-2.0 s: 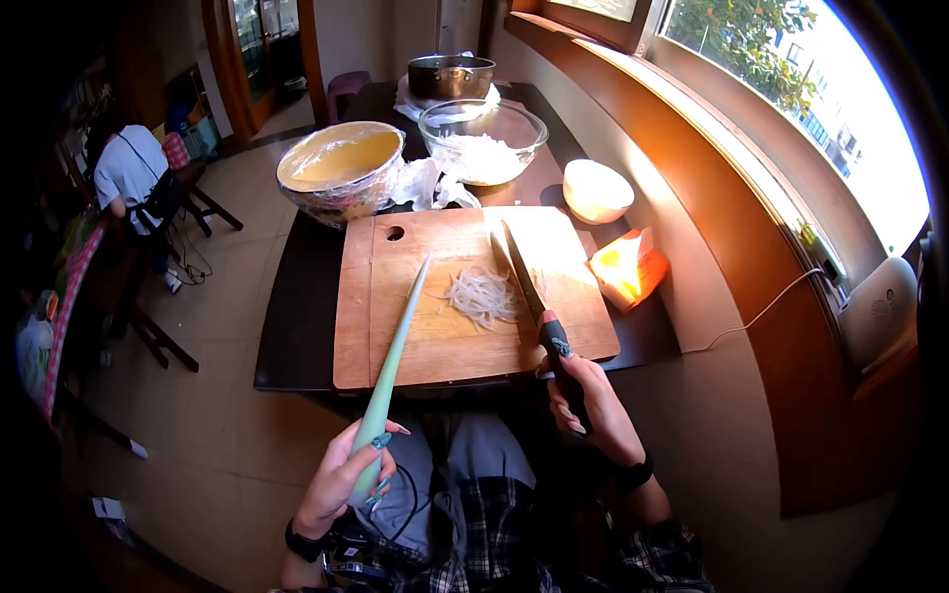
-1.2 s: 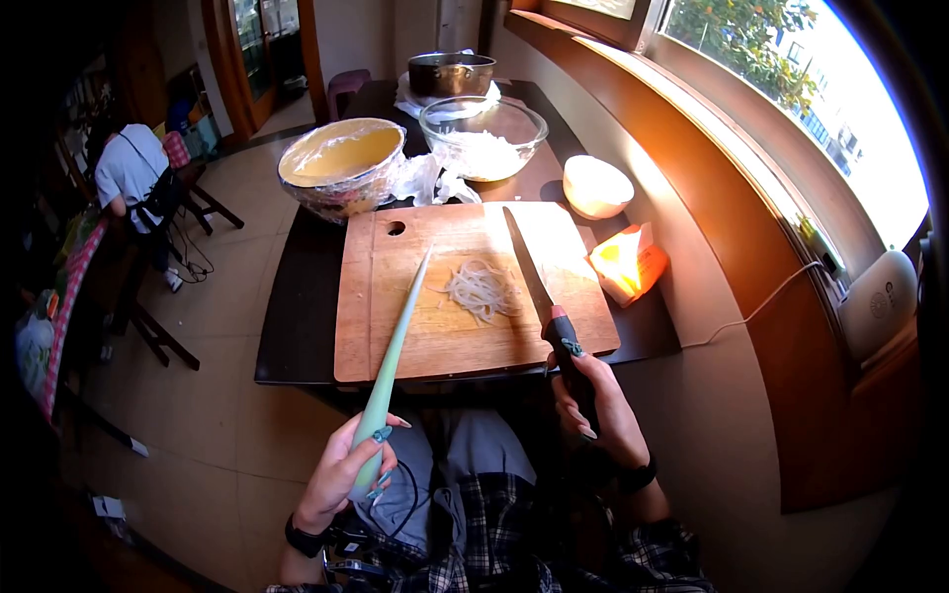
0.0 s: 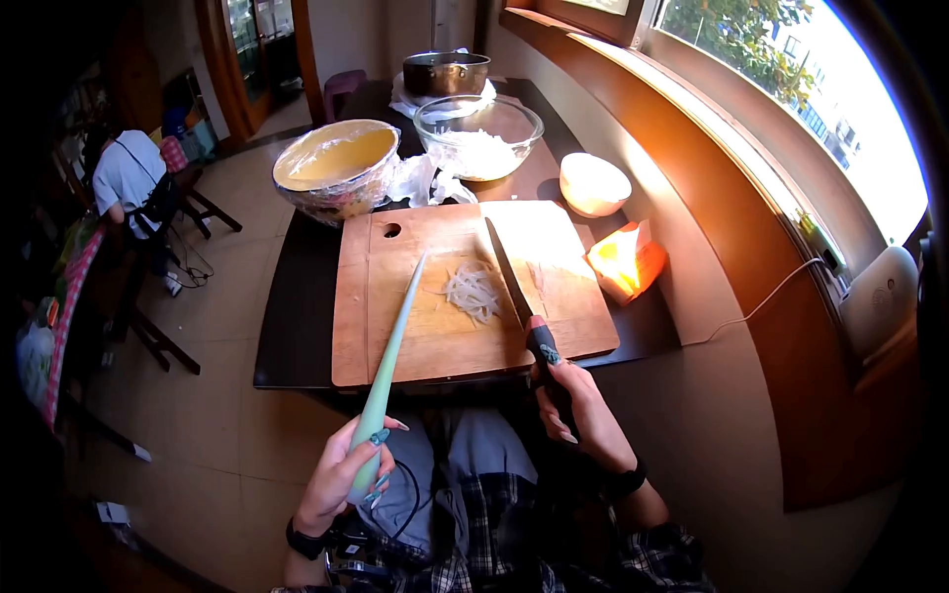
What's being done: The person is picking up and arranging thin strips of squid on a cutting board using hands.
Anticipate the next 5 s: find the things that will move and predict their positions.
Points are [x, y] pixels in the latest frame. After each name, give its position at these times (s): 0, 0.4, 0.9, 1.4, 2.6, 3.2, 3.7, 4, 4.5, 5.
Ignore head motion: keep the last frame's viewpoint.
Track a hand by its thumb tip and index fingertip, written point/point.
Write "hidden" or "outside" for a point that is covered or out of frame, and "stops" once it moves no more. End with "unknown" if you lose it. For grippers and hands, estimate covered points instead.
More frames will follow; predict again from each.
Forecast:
kitchen knife with black and red handle: [534, 322] [535, 320] [532, 338] [564, 317] [539, 313] [538, 321] [553, 308] [531, 308] [539, 304] [536, 316]
right hand: [554, 354]/[538, 377] [554, 351]/[540, 377] [559, 368]/[545, 391] [582, 349]/[561, 371] [557, 341]/[531, 361] [555, 350]/[530, 369] [566, 335]/[542, 356] [551, 336]/[529, 359] [554, 332]/[532, 353] [552, 342]/[527, 362]

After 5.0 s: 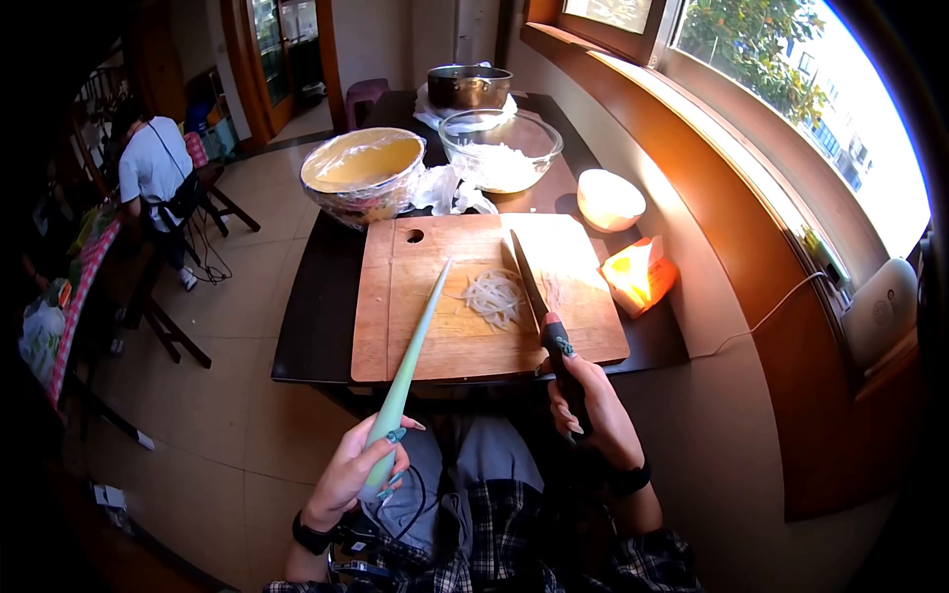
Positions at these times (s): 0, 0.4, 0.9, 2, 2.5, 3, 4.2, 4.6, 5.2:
kitchen knife with black and red handle: [552, 322] [562, 323] [561, 314] [568, 318] [535, 337] [517, 337] [536, 341] [568, 332] [535, 326]
right hand: [566, 346]/[542, 365] [579, 349]/[555, 370] [575, 341]/[552, 359] [581, 345]/[557, 363] [534, 373]/[512, 377] [506, 378]/[495, 377] [535, 378]/[523, 391] [572, 363]/[552, 375] [536, 361]/[522, 372]

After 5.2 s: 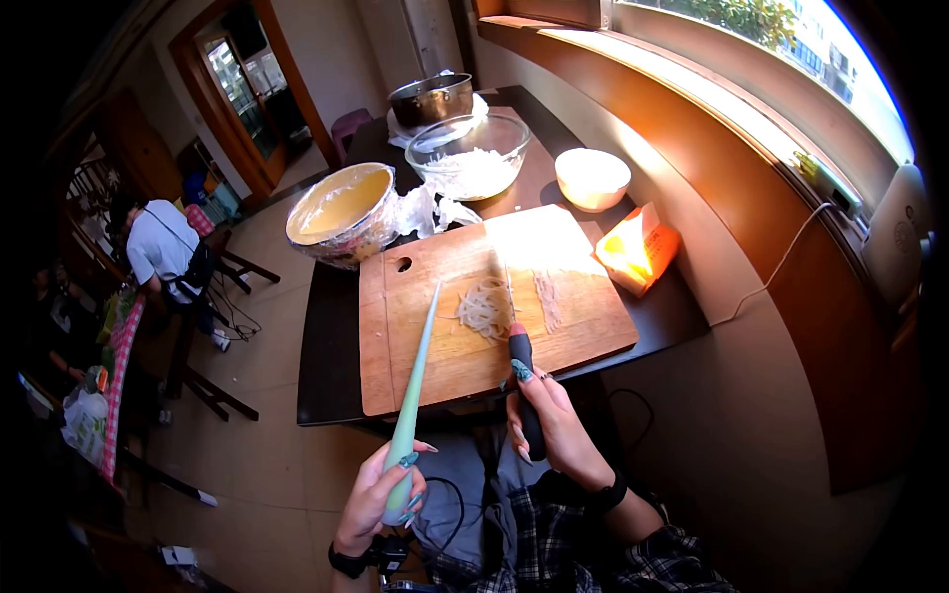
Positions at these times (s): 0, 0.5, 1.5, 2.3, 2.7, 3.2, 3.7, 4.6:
kitchen knife with black and red handle: [517, 335] [525, 328] [543, 322] [531, 318] [542, 325] [535, 325] [529, 315] [543, 315]
right hand: [523, 371]/[514, 383] [535, 365]/[524, 382] [556, 351]/[534, 366] [551, 345]/[530, 362] [558, 355]/[537, 371] [558, 355]/[533, 375] [556, 340]/[535, 361] [564, 342]/[546, 362]

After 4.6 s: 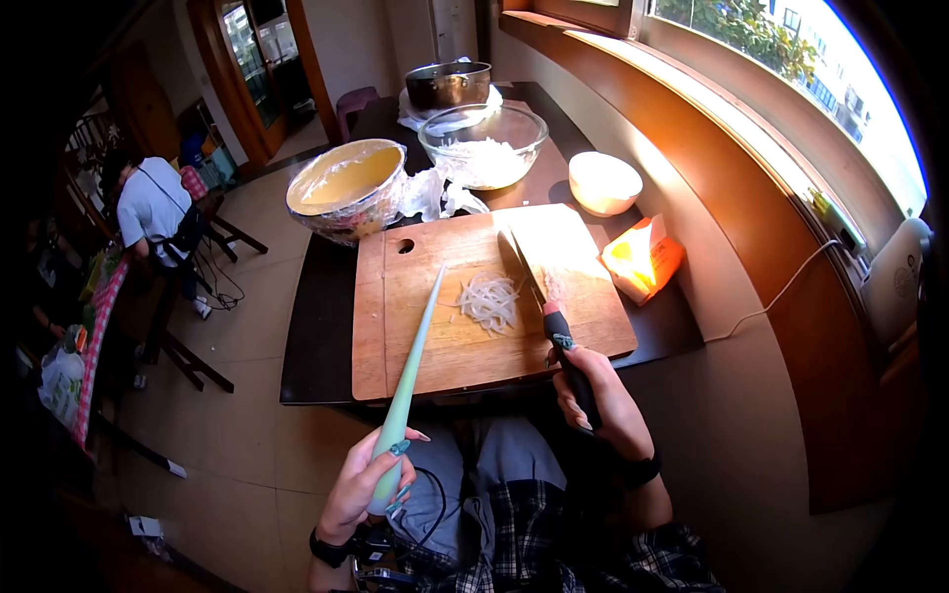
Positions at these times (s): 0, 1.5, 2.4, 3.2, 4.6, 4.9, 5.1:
kitchen knife with black and red handle: [552, 313] [554, 327] [539, 335] [548, 334] hidden [548, 338] [551, 339]
right hand: [570, 343]/[550, 361] [575, 356]/[551, 374] [559, 370]/[544, 388] [566, 369]/[548, 387] unknown

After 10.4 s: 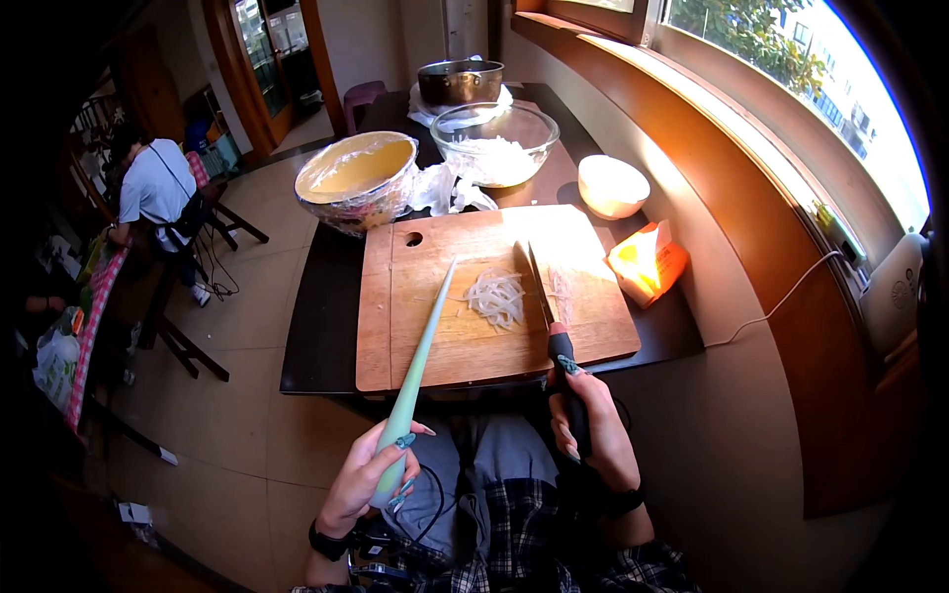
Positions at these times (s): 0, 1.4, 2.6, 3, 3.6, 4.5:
kitchen knife with black and red handle: [558, 332] [557, 332] [563, 319] [562, 320] [554, 319] [542, 317]
right hand: [573, 365]/[547, 380] [576, 365]/[555, 384] [585, 350]/[554, 367] [582, 351]/[554, 366] unknown

